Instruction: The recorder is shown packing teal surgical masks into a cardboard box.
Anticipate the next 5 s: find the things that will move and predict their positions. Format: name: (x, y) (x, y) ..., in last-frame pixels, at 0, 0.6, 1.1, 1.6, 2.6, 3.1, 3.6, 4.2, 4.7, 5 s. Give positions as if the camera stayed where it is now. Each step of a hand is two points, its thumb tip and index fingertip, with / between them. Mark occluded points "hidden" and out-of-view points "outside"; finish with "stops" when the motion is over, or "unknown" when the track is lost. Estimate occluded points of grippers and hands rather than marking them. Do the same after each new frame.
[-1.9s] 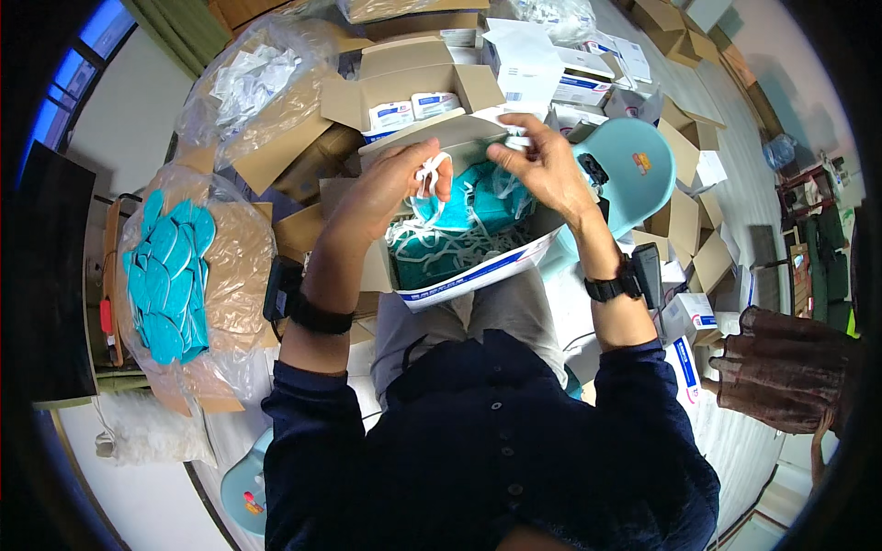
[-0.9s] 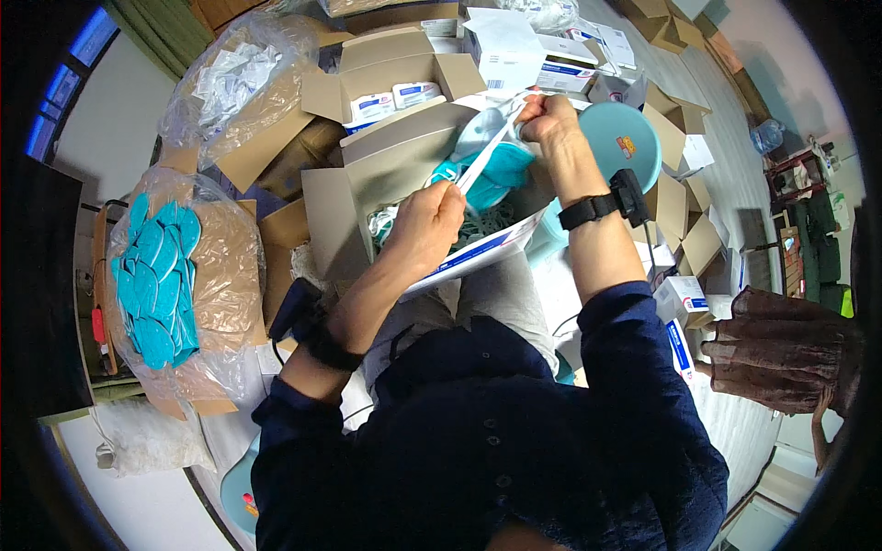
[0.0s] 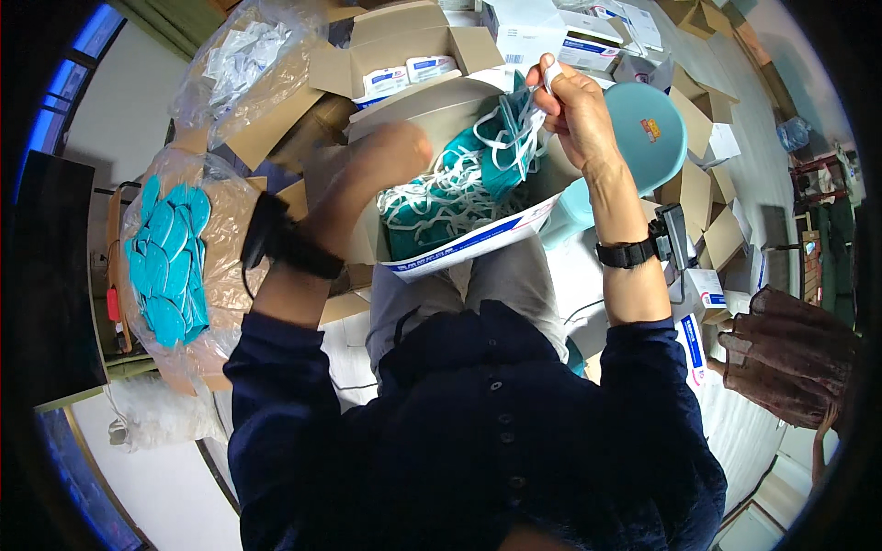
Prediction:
bunch of teal masks with white straps: (503, 143) (495, 149) (494, 157) (485, 160) (485, 160) (509, 145) (471, 167) (493, 127) (451, 134) (444, 139)
single teal mask with white straps: hidden hidden hidden (390, 157) (482, 81) (431, 174) hidden hidden hidden hidden
left hand: (413, 167)/(418, 158) (403, 219)/(401, 202) (398, 208)/(386, 205) (366, 158)/(357, 127) (352, 145)/(364, 127) (405, 101)/(423, 122) (456, 138)/(454, 165) (450, 168)/(446, 192) (443, 191)/(449, 161) (392, 123)/(402, 133)
right hand: (547, 61)/(529, 86) (544, 76)/(526, 103) (552, 87)/(533, 112) (527, 105)/(515, 133) (532, 85)/(527, 97) (546, 105)/(538, 98) (482, 137)/(471, 130) (553, 64)/(547, 56) (489, 67)/(468, 77) (475, 79)/(453, 93)

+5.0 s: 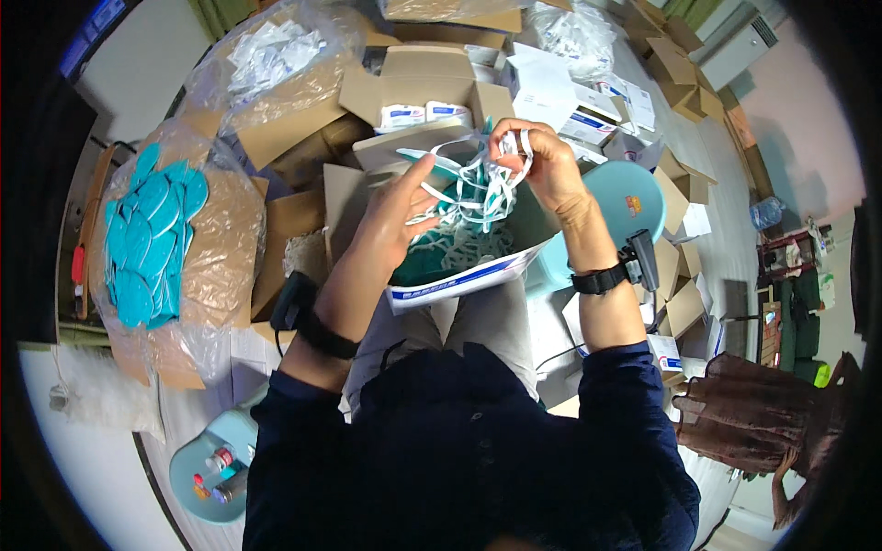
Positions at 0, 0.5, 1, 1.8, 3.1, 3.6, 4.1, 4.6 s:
bunch of teal masks with white straps: (471, 187) (471, 191) (426, 131) (446, 149) (431, 150) (459, 175) (412, 145) (425, 160)
left hand: (427, 162)/(424, 173) (481, 212)/(473, 207) (439, 166)/(427, 140) (445, 149)/(447, 138) (427, 152)/(433, 165) (471, 206)/(459, 191) (417, 164)/(399, 142) (439, 178)/(426, 153)
right hand: (516, 142)/(492, 150) (462, 297)/(445, 284) (526, 210)/(521, 189) (505, 136)/(506, 134) (450, 181)/(457, 178) (468, 187)/(469, 196) (522, 146)/(527, 152) (492, 170)/(494, 155)

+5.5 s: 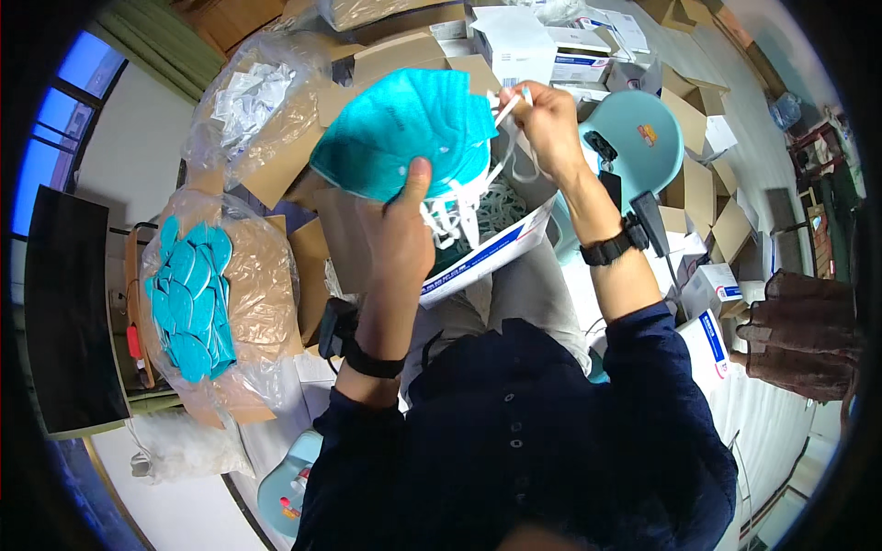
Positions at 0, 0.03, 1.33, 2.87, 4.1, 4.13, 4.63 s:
bunch of teal masks with white straps: (409, 138) (413, 140) (466, 137) (432, 169) (437, 185) stops
left hand: (415, 164)/(395, 146) (419, 167)/(397, 147) (476, 195)/(457, 143) (387, 204)/(387, 172) (410, 218)/(412, 189) (414, 219)/(416, 189) (422, 219)/(423, 193)
right hand: (507, 112)/(501, 118) (515, 98)/(509, 102) (495, 133)/(496, 140) (502, 95)/(498, 109) (492, 138)/(499, 128) (475, 155)/(482, 140) (449, 191)/(457, 183)

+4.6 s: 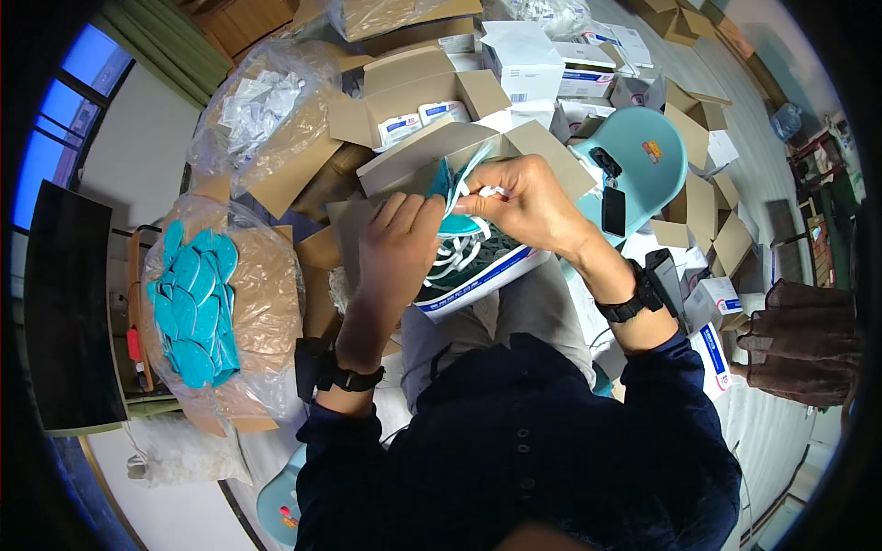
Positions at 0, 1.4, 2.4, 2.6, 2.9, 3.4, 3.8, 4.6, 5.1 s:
bunch of teal masks with white straps: (455, 200) (467, 233) (459, 255) (431, 220) (446, 224) (433, 221) (440, 194) (463, 234) (413, 155)
left hand: (436, 234)/(438, 209) (449, 236)/(444, 223) (438, 246)/(436, 224) (428, 220)/(419, 198) (458, 234)/(445, 204) (442, 227)/(419, 221) (426, 221)/(414, 200) (456, 241)/(449, 225) (413, 175)/(398, 160)
right hand: (463, 207)/(470, 199) (487, 166)/(492, 190) (528, 140)/(525, 158) (485, 190)/(493, 181) (469, 196)/(472, 208) (534, 147)/(537, 159) (465, 205)/(471, 209) (485, 179)/(492, 202) (479, 161)/(484, 145)

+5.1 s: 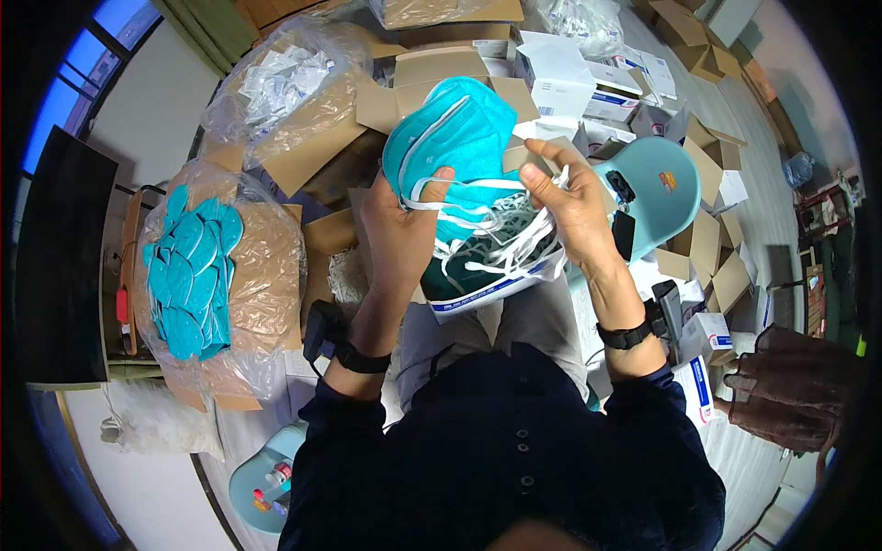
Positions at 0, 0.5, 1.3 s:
bunch of teal masks with white straps: (452, 154) (495, 172) (478, 183)
left hand: (452, 174)/(437, 157) (450, 211)/(412, 118) (446, 184)/(451, 163)
right hand: (518, 170)/(520, 155) (525, 194)/(500, 193) (493, 202)/(496, 170)

